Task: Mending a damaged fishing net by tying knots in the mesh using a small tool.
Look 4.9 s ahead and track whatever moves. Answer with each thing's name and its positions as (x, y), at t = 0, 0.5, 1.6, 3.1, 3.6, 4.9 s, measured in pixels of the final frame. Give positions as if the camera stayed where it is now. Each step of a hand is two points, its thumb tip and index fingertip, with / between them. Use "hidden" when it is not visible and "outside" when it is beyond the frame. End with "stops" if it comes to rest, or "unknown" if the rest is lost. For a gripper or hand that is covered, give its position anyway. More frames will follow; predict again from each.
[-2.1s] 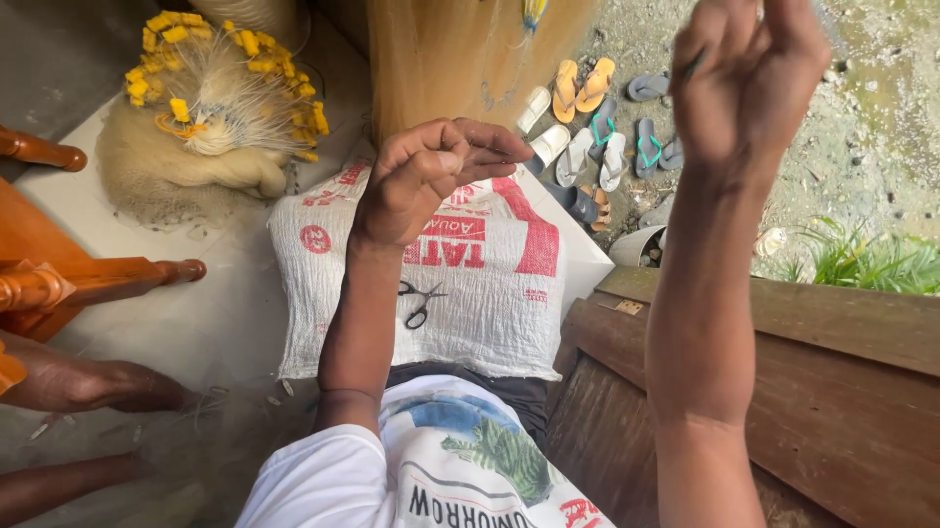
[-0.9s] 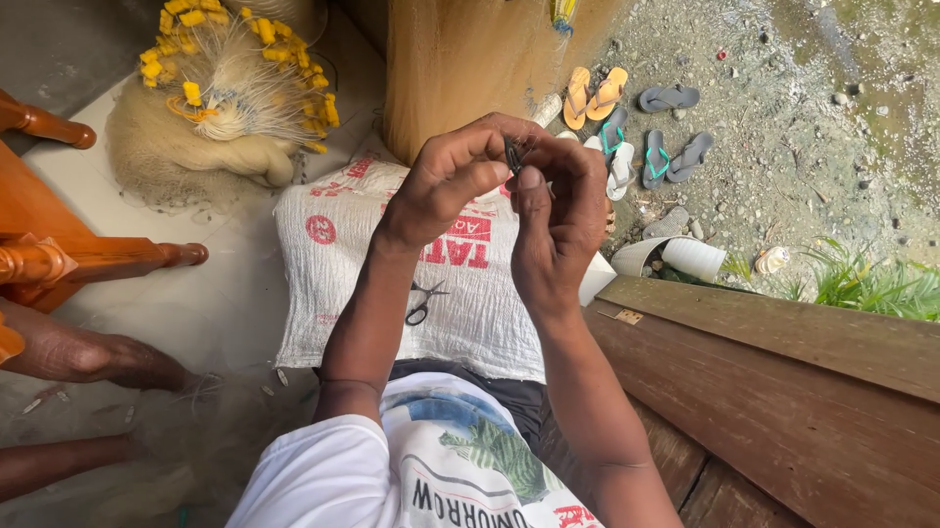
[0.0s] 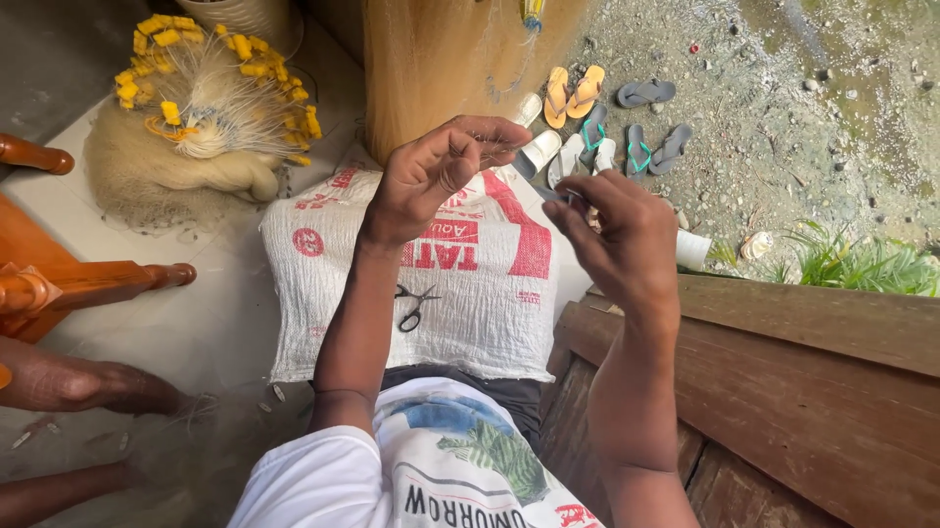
small black netting needle: (577, 204) (635, 268) (507, 175) (553, 192) (640, 98) (561, 161)
left hand: (472, 163)/(483, 177) (468, 166)/(470, 175) (465, 167)/(464, 179) (485, 162)/(487, 165) (474, 166)/(472, 173) (469, 168)/(469, 175)
right hand: (553, 195)/(561, 186) (596, 260)/(591, 262) (473, 165)/(488, 143) (532, 190)/(541, 170) (606, 85)/(600, 90) (507, 148)/(512, 147)

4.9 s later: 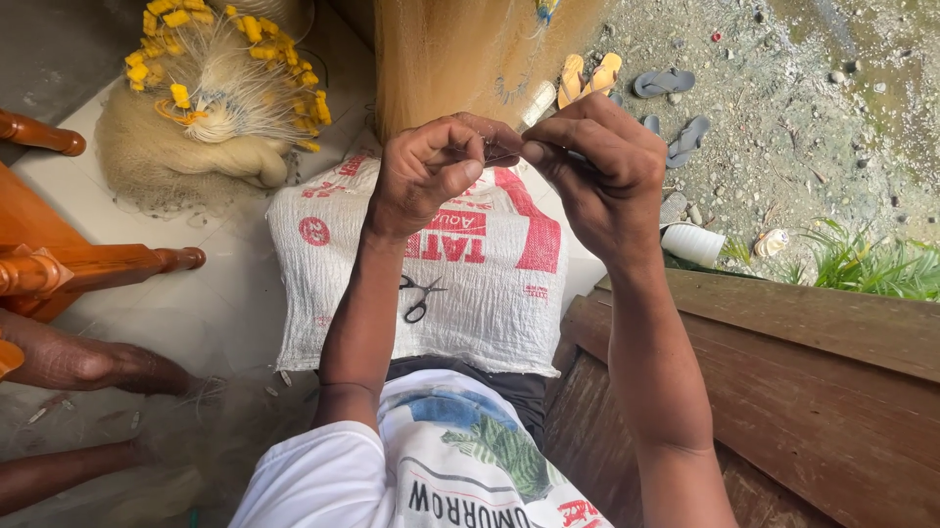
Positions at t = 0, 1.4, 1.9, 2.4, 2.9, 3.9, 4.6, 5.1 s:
small black netting needle: (576, 158) (471, 287) (486, 264) (517, 268) (502, 275) (491, 302) (537, 193) (529, 184)
golden-tan fine mesh fishing net: (470, 62) (432, 79) (464, 71) (530, 76) (459, 79) (454, 81) (476, 87) (454, 90)
left hand: (479, 164)/(479, 170) (453, 200)/(456, 199) (484, 181)/(502, 157) (524, 160)/(518, 163) (447, 160)/(449, 160) (447, 175)/(443, 176) (457, 195)/(458, 189) (456, 206)/(455, 206)
right hand: (520, 144)/(525, 143) (457, 260)/(443, 261) (467, 228)/(454, 225) (506, 235)/(498, 231) (483, 242)/(471, 238) (468, 270)/(457, 260) (553, 191)/(524, 199) (502, 186)/(497, 204)

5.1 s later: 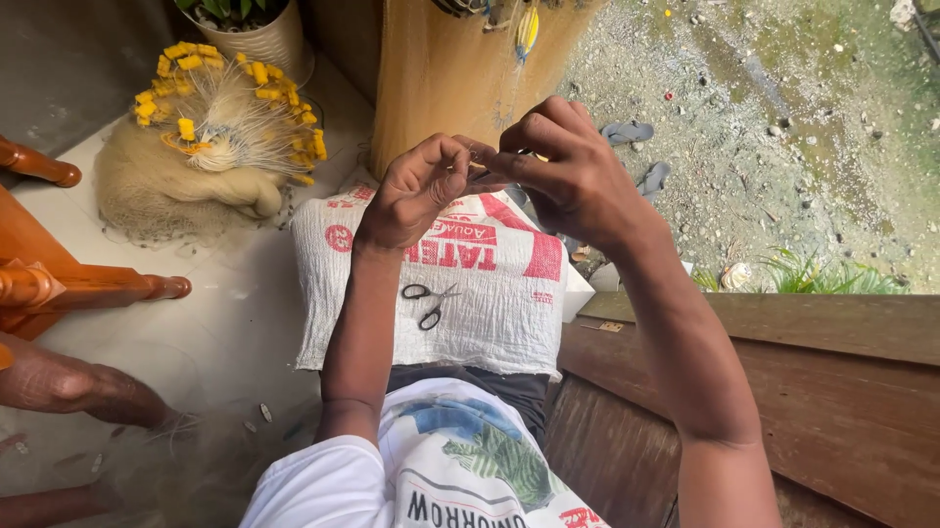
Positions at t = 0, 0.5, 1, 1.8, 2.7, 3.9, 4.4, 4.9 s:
small black netting needle: (523, 157) (521, 149) (541, 177) (570, 220) (633, 238) (612, 339) (602, 344) (573, 320)
golden-tan fine mesh fishing net: (463, 79) (458, 64) (470, 60) (467, 67) (468, 66) (456, 67) (451, 69) (475, 66)
left hand: (463, 174)/(461, 179) (469, 162)/(467, 164) (473, 163)/(470, 166) (464, 165)/(460, 168) (450, 150)/(450, 155) (443, 153)/(442, 157) (438, 154)/(436, 157) (460, 143)/(455, 119)
right hand: (500, 159)/(497, 176) (476, 178)/(465, 174) (409, 315)/(399, 306) (571, 221)/(600, 188) (612, 227)/(612, 210) (583, 339)/(579, 339) (577, 339)/(571, 346) (549, 317)/(541, 319)

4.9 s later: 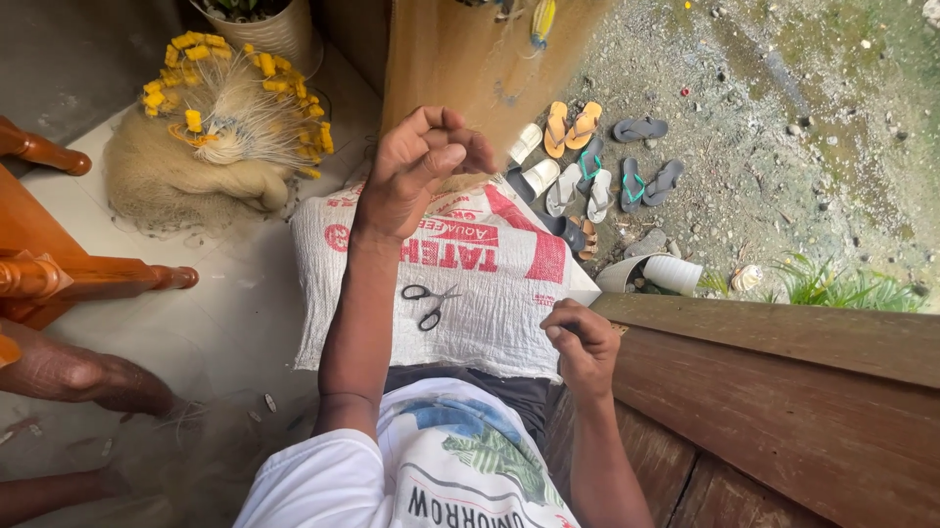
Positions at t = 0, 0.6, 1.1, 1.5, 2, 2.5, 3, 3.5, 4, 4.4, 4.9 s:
small black netting needle: (573, 331) (557, 343) (546, 354) (539, 361) (556, 397) (574, 405) (520, 370) (528, 376) (542, 439) (491, 458) (685, 79)
golden-tan fine mesh fishing net: (476, 70) (496, 85) (499, 86) (507, 88) (503, 94) (484, 107) (496, 95) (517, 106) (525, 102) (504, 95) (487, 83)
left hand: (459, 150)/(455, 124) (497, 161)/(495, 135) (497, 153)/(497, 133) (502, 143)/(505, 135) (490, 164)/(493, 170) (459, 176)/(466, 189) (487, 151)/(490, 153) (502, 157)/(508, 150) (500, 193)/(501, 186) (483, 214)/(479, 197) (454, 151)/(460, 165)
right hand: (548, 328)/(540, 329) (531, 342)/(525, 345) (517, 349)/(511, 356) (512, 360)/(506, 366) (526, 393)/(521, 401) (552, 404)/(540, 409) (497, 366)/(494, 374) (499, 365)/(495, 377) (532, 426)/(515, 432) (475, 447)/(444, 445) (657, 126)/(659, 67)

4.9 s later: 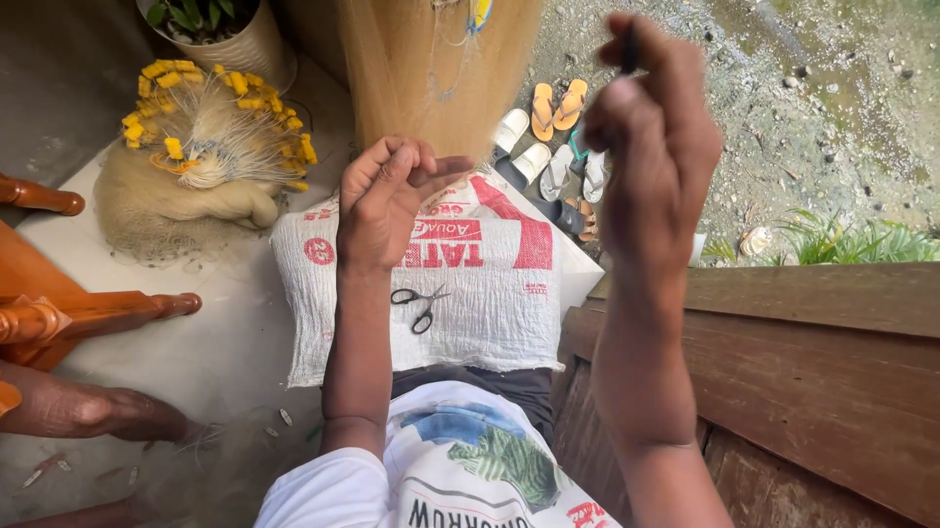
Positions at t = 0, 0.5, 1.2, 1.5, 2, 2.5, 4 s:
small black netting needle: (629, 53) (479, 164) (451, 149) (435, 134) (526, 163) (513, 154) (496, 182)
golden-tan fine mesh fishing net: (436, 79) (440, 70) (438, 67) (441, 68) (435, 64) (443, 64) (435, 51)
left hand: (412, 154)/(421, 167) (428, 147)/(436, 161) (437, 144)/(451, 156) (440, 143)/(453, 159) (431, 141)/(437, 157) stops
right hand: (606, 106)/(601, 43) (498, 164)/(482, 157) (473, 147)/(466, 106) (445, 137)/(434, 116) (545, 149)/(541, 129) (521, 135)/(512, 119) (476, 178)/(464, 177)

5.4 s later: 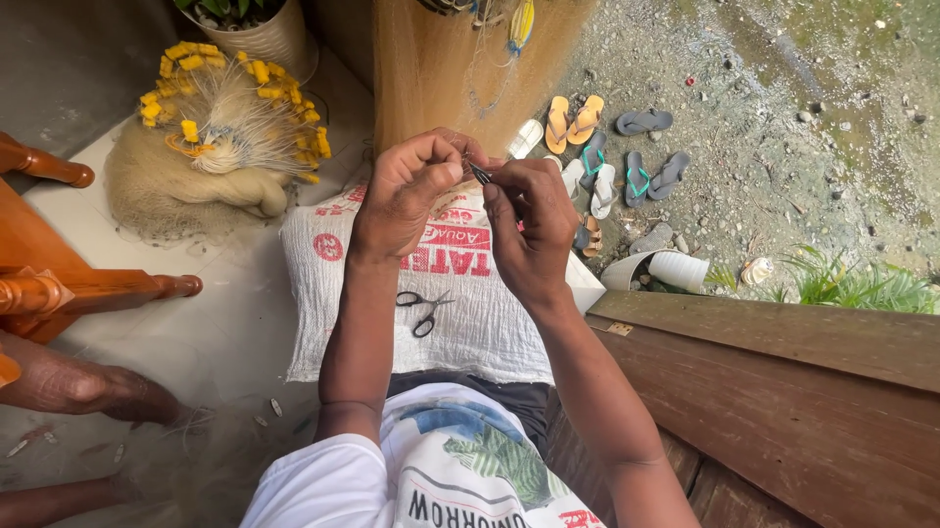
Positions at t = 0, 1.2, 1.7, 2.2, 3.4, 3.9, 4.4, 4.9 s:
small black netting needle: (482, 176) (637, 117) (490, 162) (503, 174) (535, 222) (545, 221) (566, 273) (626, 274)
golden-tan fine mesh fishing net: (467, 76) (460, 79) (459, 80) (459, 84) (466, 101) (464, 103) stops
left hand: (474, 168)/(470, 175) (444, 171)/(446, 185) (439, 165)/(440, 178) (450, 165)/(449, 151) (464, 201)/(459, 199) (462, 207)/(455, 204) (454, 204)/(447, 203) (442, 202)/(438, 204)
right hand: (495, 178)/(491, 174) (624, 127)/(616, 127) (463, 149)/(461, 140) (464, 158)/(467, 158) (510, 213)/(514, 206) (523, 206)/(516, 212) (530, 254)/(525, 258) (594, 240)/(587, 245)

